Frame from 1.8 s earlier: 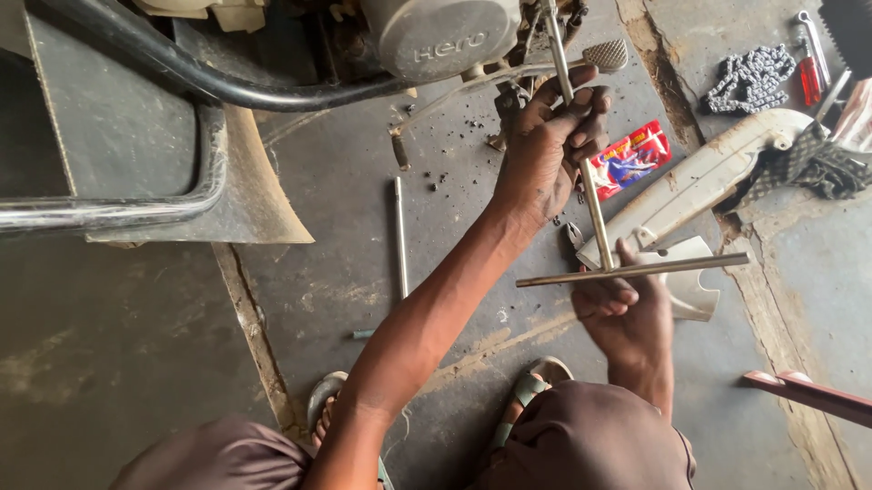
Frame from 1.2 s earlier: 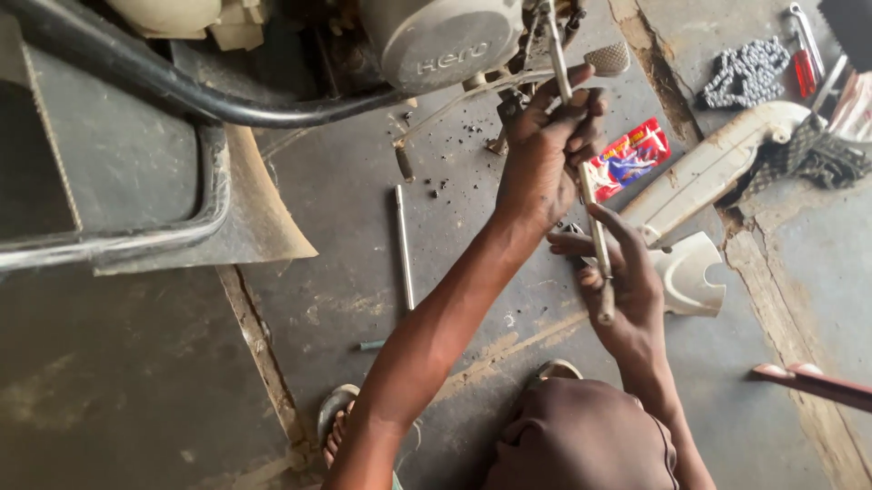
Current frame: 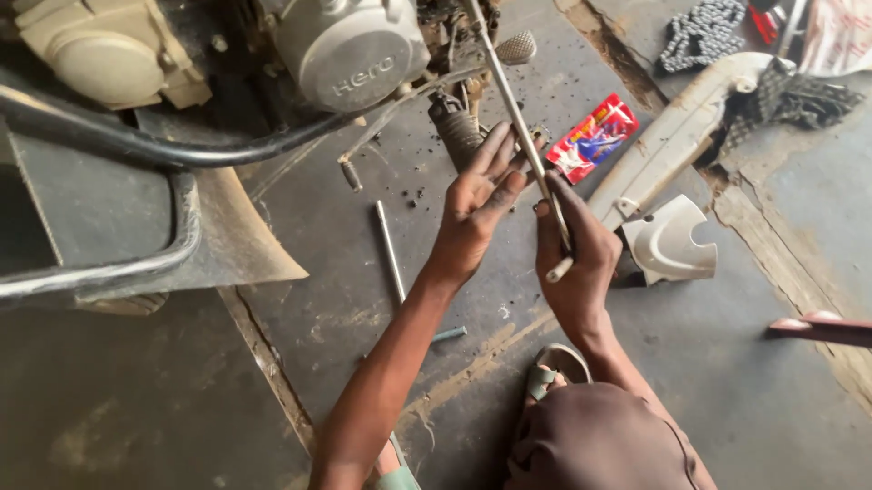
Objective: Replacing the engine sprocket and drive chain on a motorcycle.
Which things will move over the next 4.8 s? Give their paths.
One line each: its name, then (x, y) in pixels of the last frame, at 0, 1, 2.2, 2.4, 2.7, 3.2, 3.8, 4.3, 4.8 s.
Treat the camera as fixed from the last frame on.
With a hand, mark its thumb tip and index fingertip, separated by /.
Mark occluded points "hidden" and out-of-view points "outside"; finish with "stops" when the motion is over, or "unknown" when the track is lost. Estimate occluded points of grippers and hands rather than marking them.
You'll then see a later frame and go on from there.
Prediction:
long silver T-handle socket wrench: (529, 147) (541, 133) (544, 134) (552, 135) (550, 141) (547, 133) (531, 120) (545, 111) (533, 112)
left hand: (521, 179)/(505, 122) (519, 185)/(500, 122) (678, 193)/(628, 198) (618, 144)/(567, 157) (605, 139)/(569, 145) (605, 129)/(562, 142) (596, 122)/(559, 136) (608, 108)/(579, 113) (590, 128)/(554, 137)
right hand: (546, 206)/(558, 175) (567, 174)/(558, 142) (600, 162)/(607, 173) (632, 166)/(607, 179) (628, 219)/(610, 208) (586, 218)/(595, 201) (557, 175)/(560, 165) (580, 158)/(570, 173) (560, 174)/(563, 161)

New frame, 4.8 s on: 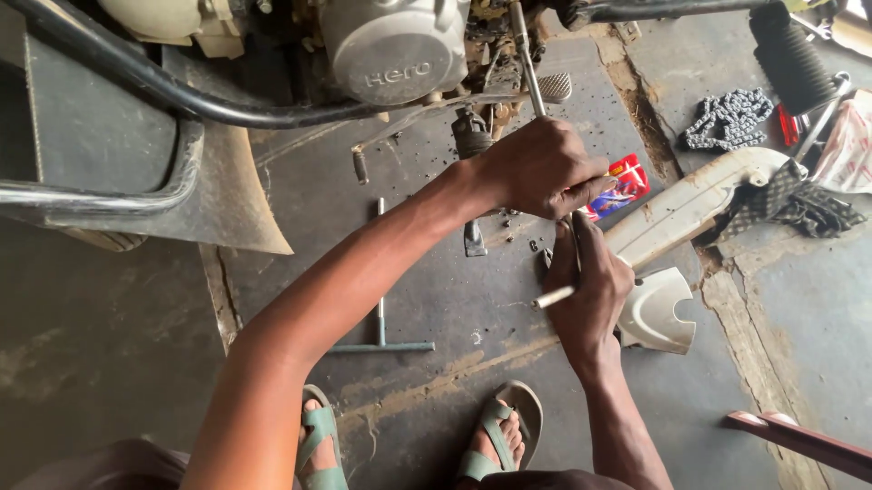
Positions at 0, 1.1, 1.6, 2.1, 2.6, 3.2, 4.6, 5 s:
long silver T-handle socket wrench: (553, 161) (553, 149) (560, 150) (557, 149) (560, 147) (539, 177) (541, 152) (553, 171)
left hand: (603, 189)/(567, 188) (635, 286)/(638, 264) (635, 276)/(639, 259) (644, 279)/(644, 263) (622, 272)/(632, 256) (594, 318)/(612, 279) (591, 303)/(595, 282) (631, 324)/(625, 311)
right hand: (567, 227)/(572, 215) (559, 267)/(589, 233) (568, 265)/(583, 237) (557, 256)/(569, 228) (549, 269)/(578, 238) (549, 271)/(583, 248) (539, 257)/(561, 225) (543, 257)/(555, 235)

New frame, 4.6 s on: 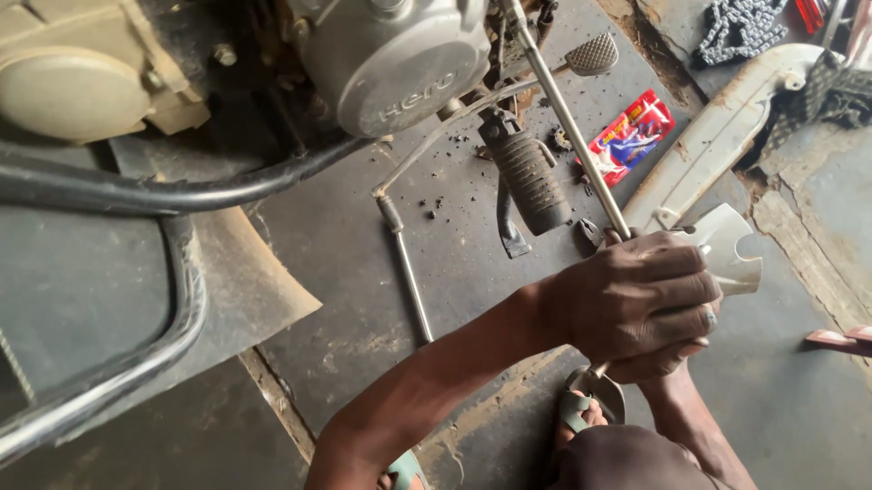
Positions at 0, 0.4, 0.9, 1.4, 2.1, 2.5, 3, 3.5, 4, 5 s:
long silver T-handle socket wrench: (585, 157) (602, 176) (602, 172) (598, 184) (612, 177) (601, 153) (607, 158) (606, 160) (603, 157) (614, 164)
left hand: (704, 349)/(702, 319) (767, 370)/(748, 349) (705, 399)/(727, 312) (691, 394)/(729, 304) (744, 373)/(756, 333) (741, 354)/(772, 310) (736, 350)/(761, 311) (740, 355)/(751, 313) (735, 354)/(753, 308) (767, 353)/(771, 317)
right hand: (601, 278)/(619, 235) (603, 274)/(609, 244) (678, 292)/(662, 267) (644, 280)/(652, 279) (637, 293)/(666, 283) (624, 305)/(654, 259) (688, 278)/(713, 266) (671, 285)/(673, 261) (629, 312)/(638, 255) (594, 280)/(648, 246)

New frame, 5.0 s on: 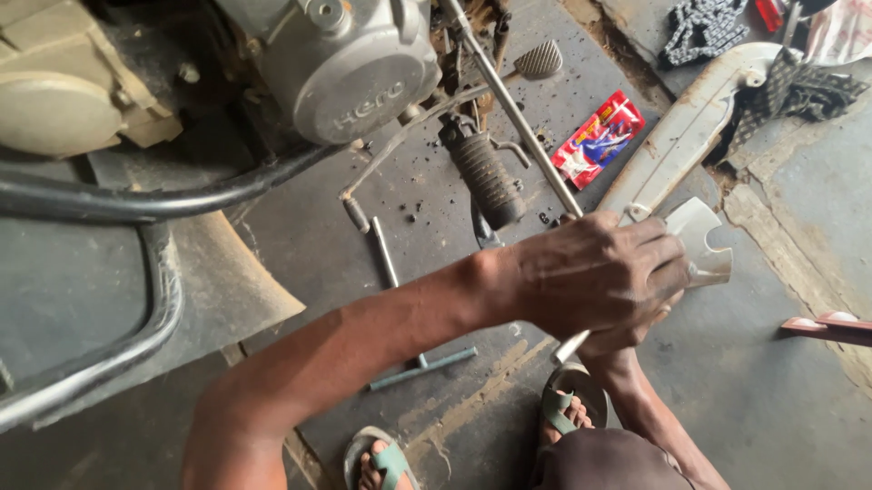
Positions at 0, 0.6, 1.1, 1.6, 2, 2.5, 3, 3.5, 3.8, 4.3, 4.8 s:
long silver T-handle socket wrench: (535, 152) (524, 145) (524, 145) (535, 126) (546, 125) (533, 132) (554, 137) (564, 140) (554, 119) (528, 134) (539, 138)
left hand: (666, 303)/(670, 272) (627, 294)/(650, 254) (632, 308)/(645, 249) (636, 301)/(658, 240) (643, 296)/(670, 227) (644, 264)/(649, 236) (664, 272)/(670, 248) (678, 276)/(667, 252) (656, 251)/(646, 227) (625, 289)/(635, 238) (644, 297)/(670, 227)
right hand: (541, 261)/(584, 224) (563, 259)/(588, 240) (565, 264)/(583, 243) (570, 247)/(590, 215) (567, 230)/(602, 221) (572, 266)/(623, 232) (556, 257)/(609, 226) (545, 247)/(592, 224) (547, 235)/(592, 218) (559, 234)/(583, 223) (595, 202)/(603, 200)

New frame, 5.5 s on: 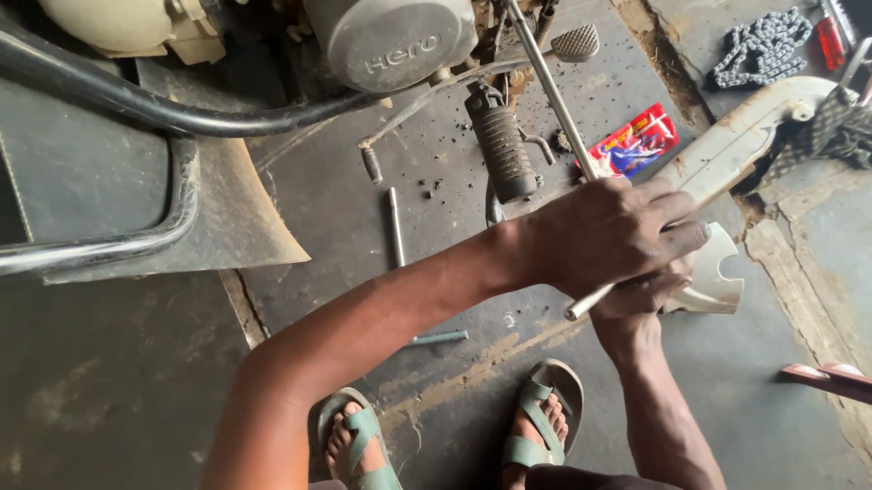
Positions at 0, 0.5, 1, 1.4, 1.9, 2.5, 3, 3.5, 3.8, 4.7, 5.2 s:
long silver T-handle socket wrench: (572, 136) (572, 141) (604, 129) (573, 131) (583, 129) (595, 123) (602, 111) (606, 112) (598, 110) (576, 118) (576, 111)
left hand: (690, 272)/(671, 239) (682, 264)/(660, 238) (709, 259)/(675, 239) (673, 239)/(670, 224) (684, 243)/(676, 220) (701, 236)/(693, 198) (712, 235)/(676, 206) (691, 225)/(691, 200) (704, 242)/(719, 203) (664, 248)/(663, 209) (687, 234)/(661, 199)
right hand: (601, 247)/(615, 233) (578, 269)/(604, 242) (565, 239)/(601, 220) (581, 216)/(610, 206) (596, 221)/(622, 208) (623, 202)/(642, 200) (604, 228)/(642, 196) (613, 207)/(660, 192) (604, 208)/(633, 192) (595, 225)/(613, 191) (578, 225)/(611, 193)

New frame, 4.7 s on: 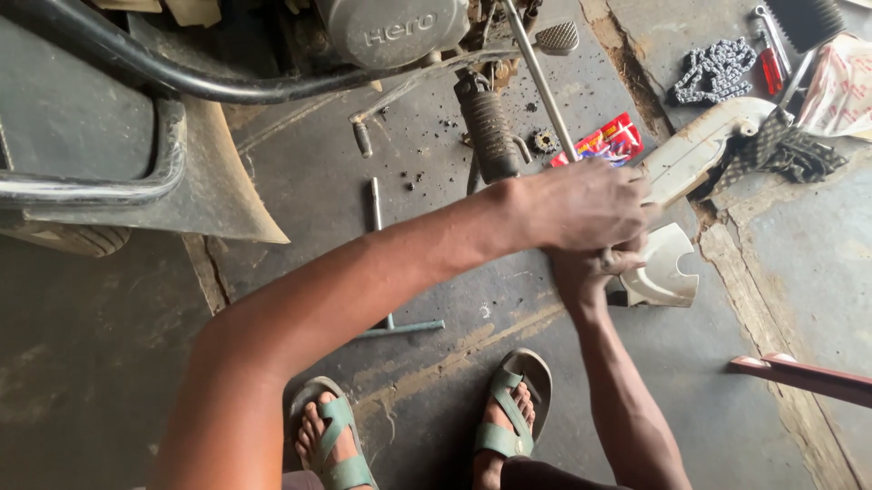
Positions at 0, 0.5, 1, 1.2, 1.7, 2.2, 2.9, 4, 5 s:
long silver T-handle socket wrench: (557, 122) (558, 116) (575, 122) (579, 119) (583, 127) (564, 112) (569, 115) (588, 130) (545, 321)
left hand: (639, 249)/(637, 212) (661, 235)/(637, 202) (666, 233)/(634, 203) (669, 232)/(644, 202) (683, 247)/(648, 213) (602, 271)/(623, 174) (615, 268)/(629, 181) (689, 244)/(698, 223) (405, 145)/(419, 153)
right hand: (574, 227)/(590, 195) (557, 227)/(589, 196) (573, 221)/(593, 207) (574, 219)/(594, 204) (572, 214)/(599, 198) (582, 197)/(605, 193) (599, 192)/(602, 204) (621, 219)/(627, 191) (571, 374)/(573, 372)

